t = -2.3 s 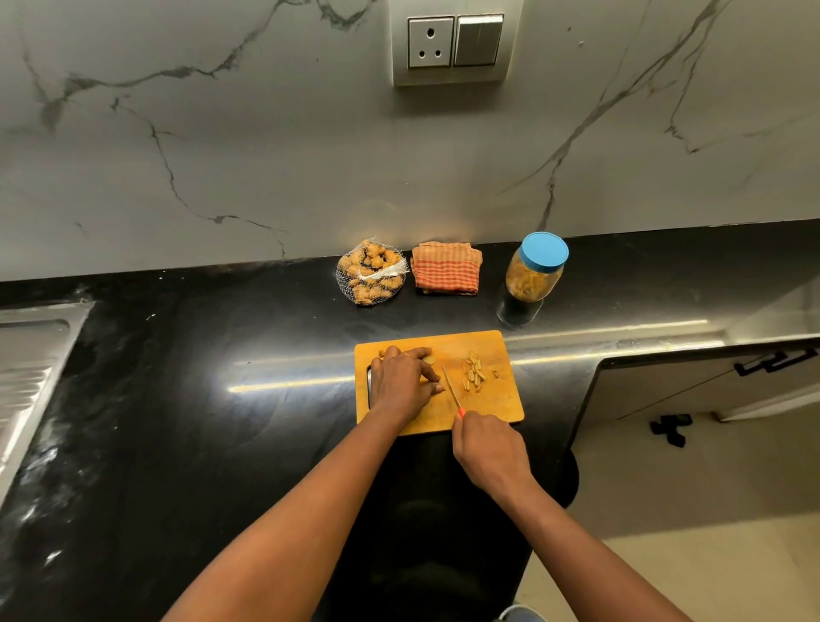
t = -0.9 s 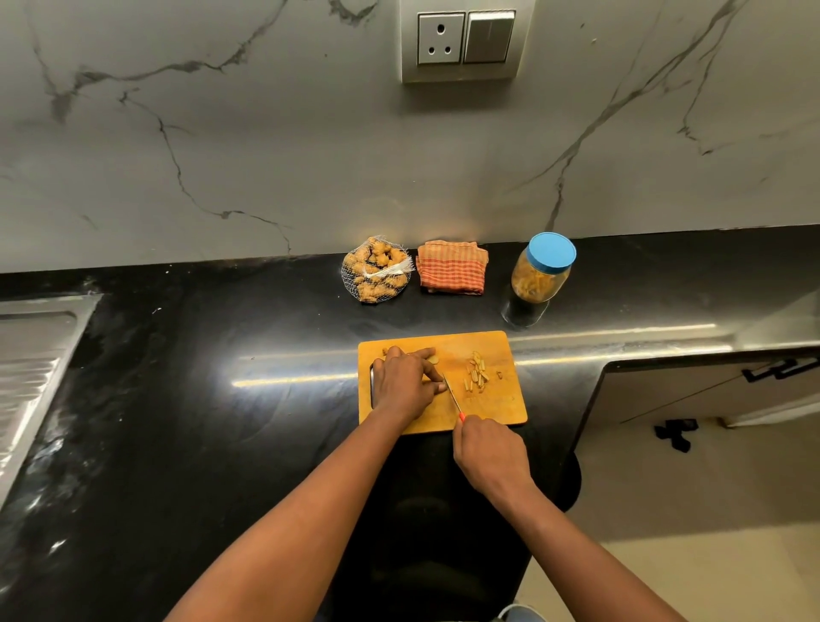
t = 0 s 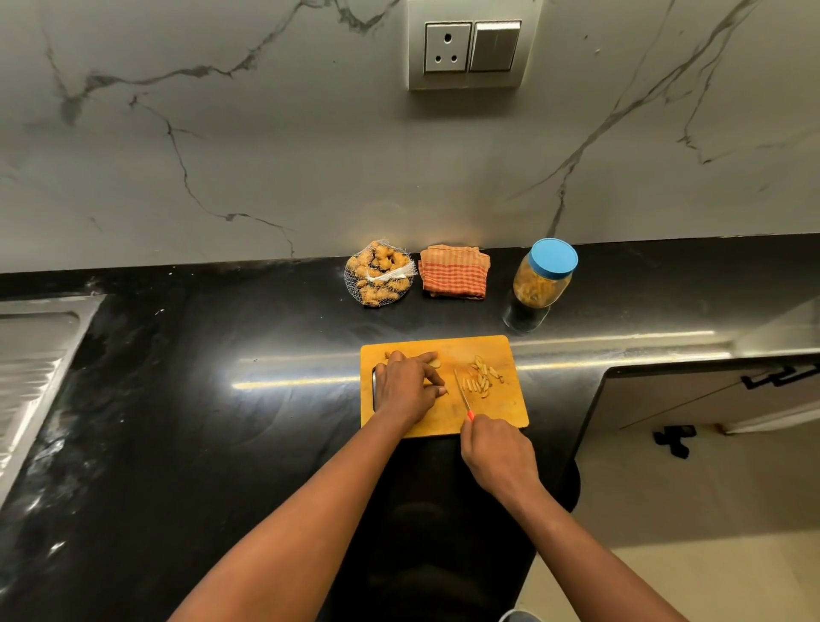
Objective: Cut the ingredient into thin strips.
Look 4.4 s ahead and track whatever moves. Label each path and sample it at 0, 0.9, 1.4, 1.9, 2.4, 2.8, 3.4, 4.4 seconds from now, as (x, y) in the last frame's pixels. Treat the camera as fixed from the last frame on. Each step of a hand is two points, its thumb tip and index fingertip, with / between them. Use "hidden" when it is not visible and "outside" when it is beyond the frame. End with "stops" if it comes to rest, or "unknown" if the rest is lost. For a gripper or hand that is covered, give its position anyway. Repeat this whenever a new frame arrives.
ginger slice: (436, 363) (436, 363) (436, 363) (436, 363) (434, 374) (440, 379) (447, 383) (450, 381)
left hand: (446, 389)/(443, 382) (444, 389)/(439, 382) (445, 389)/(438, 383) (437, 389)/(436, 381) (441, 377)/(438, 366) (443, 374)/(440, 362) (450, 386)/(442, 370) (449, 387)/(444, 377)
right hand: (465, 414)/(474, 434) (455, 416)/(464, 433) (473, 413)/(480, 430) (452, 422)/(461, 441) (482, 414)/(489, 436) (480, 412)/(486, 434) (461, 413)/(468, 435) (465, 413)/(473, 434)

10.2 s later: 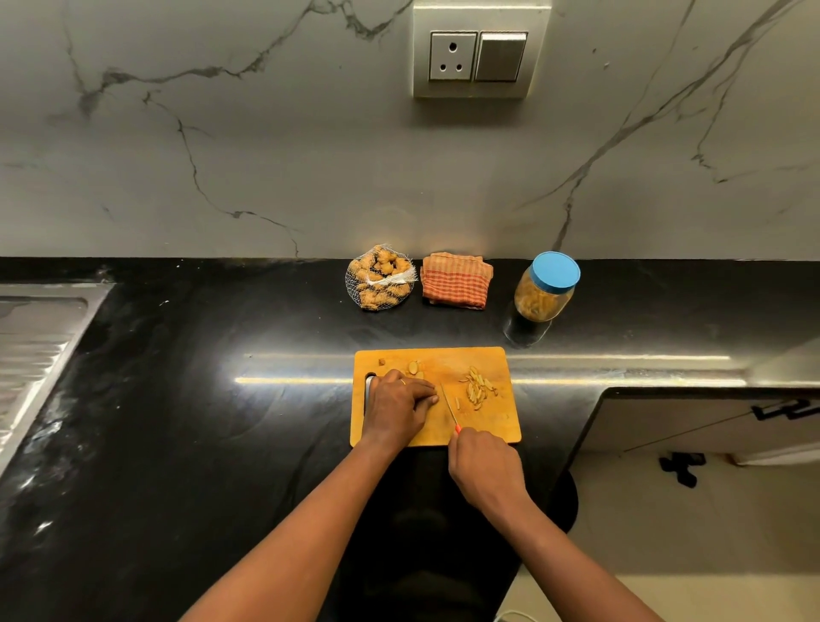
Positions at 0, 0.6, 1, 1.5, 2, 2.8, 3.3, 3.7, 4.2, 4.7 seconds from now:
ginger slice: hidden (419, 378) (417, 378) (424, 386) (436, 397) stops
left hand: (434, 398)/(433, 390) (423, 400)/(422, 391) (424, 385)/(418, 362) (431, 388)/(426, 371) (439, 400)/(432, 388) stops

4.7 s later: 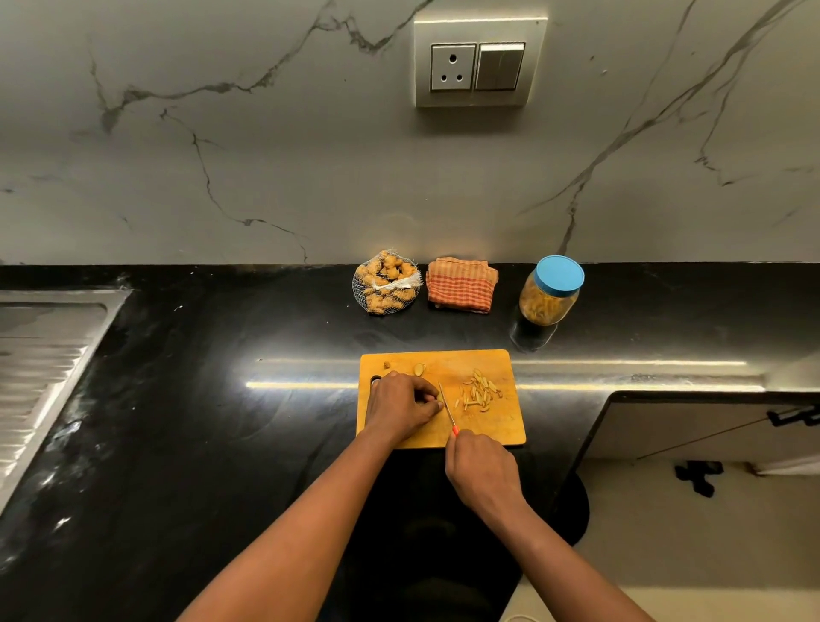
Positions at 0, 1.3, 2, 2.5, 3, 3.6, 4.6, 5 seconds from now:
small knife with orange-red handle: (450, 418) (453, 416) (448, 420) (450, 422) (474, 414) (447, 415) (447, 420) (461, 420)
right hand: (450, 428)/(458, 447) (454, 428)/(461, 444) (449, 429)/(457, 445) (456, 434)/(461, 448) (476, 427)/(481, 443) (448, 428)/(456, 447) (453, 442)/(455, 455) (464, 437)/(468, 456)

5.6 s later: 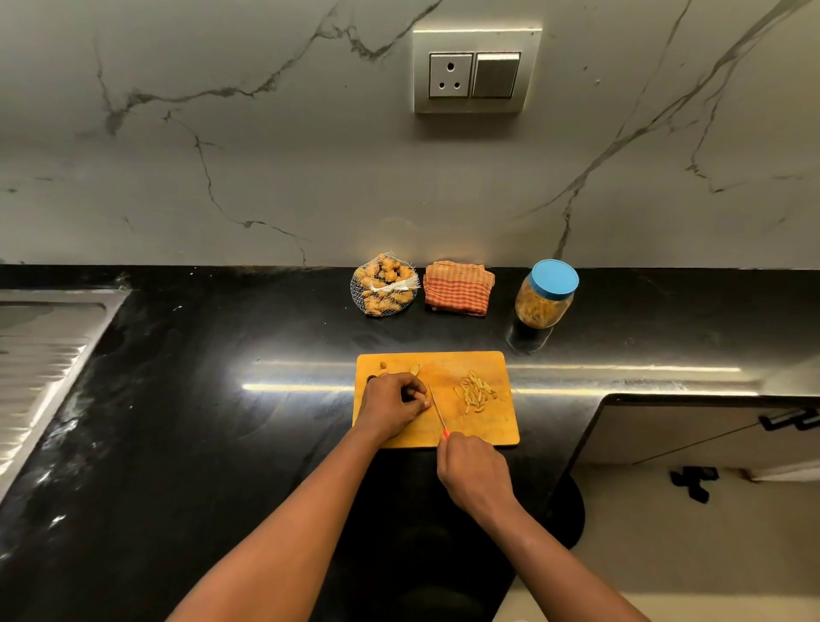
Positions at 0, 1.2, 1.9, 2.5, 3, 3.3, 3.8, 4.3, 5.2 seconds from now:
small knife with orange-red handle: (441, 419) (445, 414) (442, 413) (442, 419) (439, 418) (451, 417) (459, 415) (447, 415) (451, 416)
ginger slice: (424, 400) (427, 395) (428, 395) (428, 395) (425, 396) (424, 396) (416, 415) (414, 402) (436, 399)
right hand: (442, 432)/(448, 450) (442, 426)/(449, 447) (441, 426)/(448, 445) (448, 436)/(451, 453) (440, 432)/(446, 451) (452, 431)/(459, 452) (460, 429)/(465, 451) (448, 429)/(455, 451) (451, 429)/(457, 453)

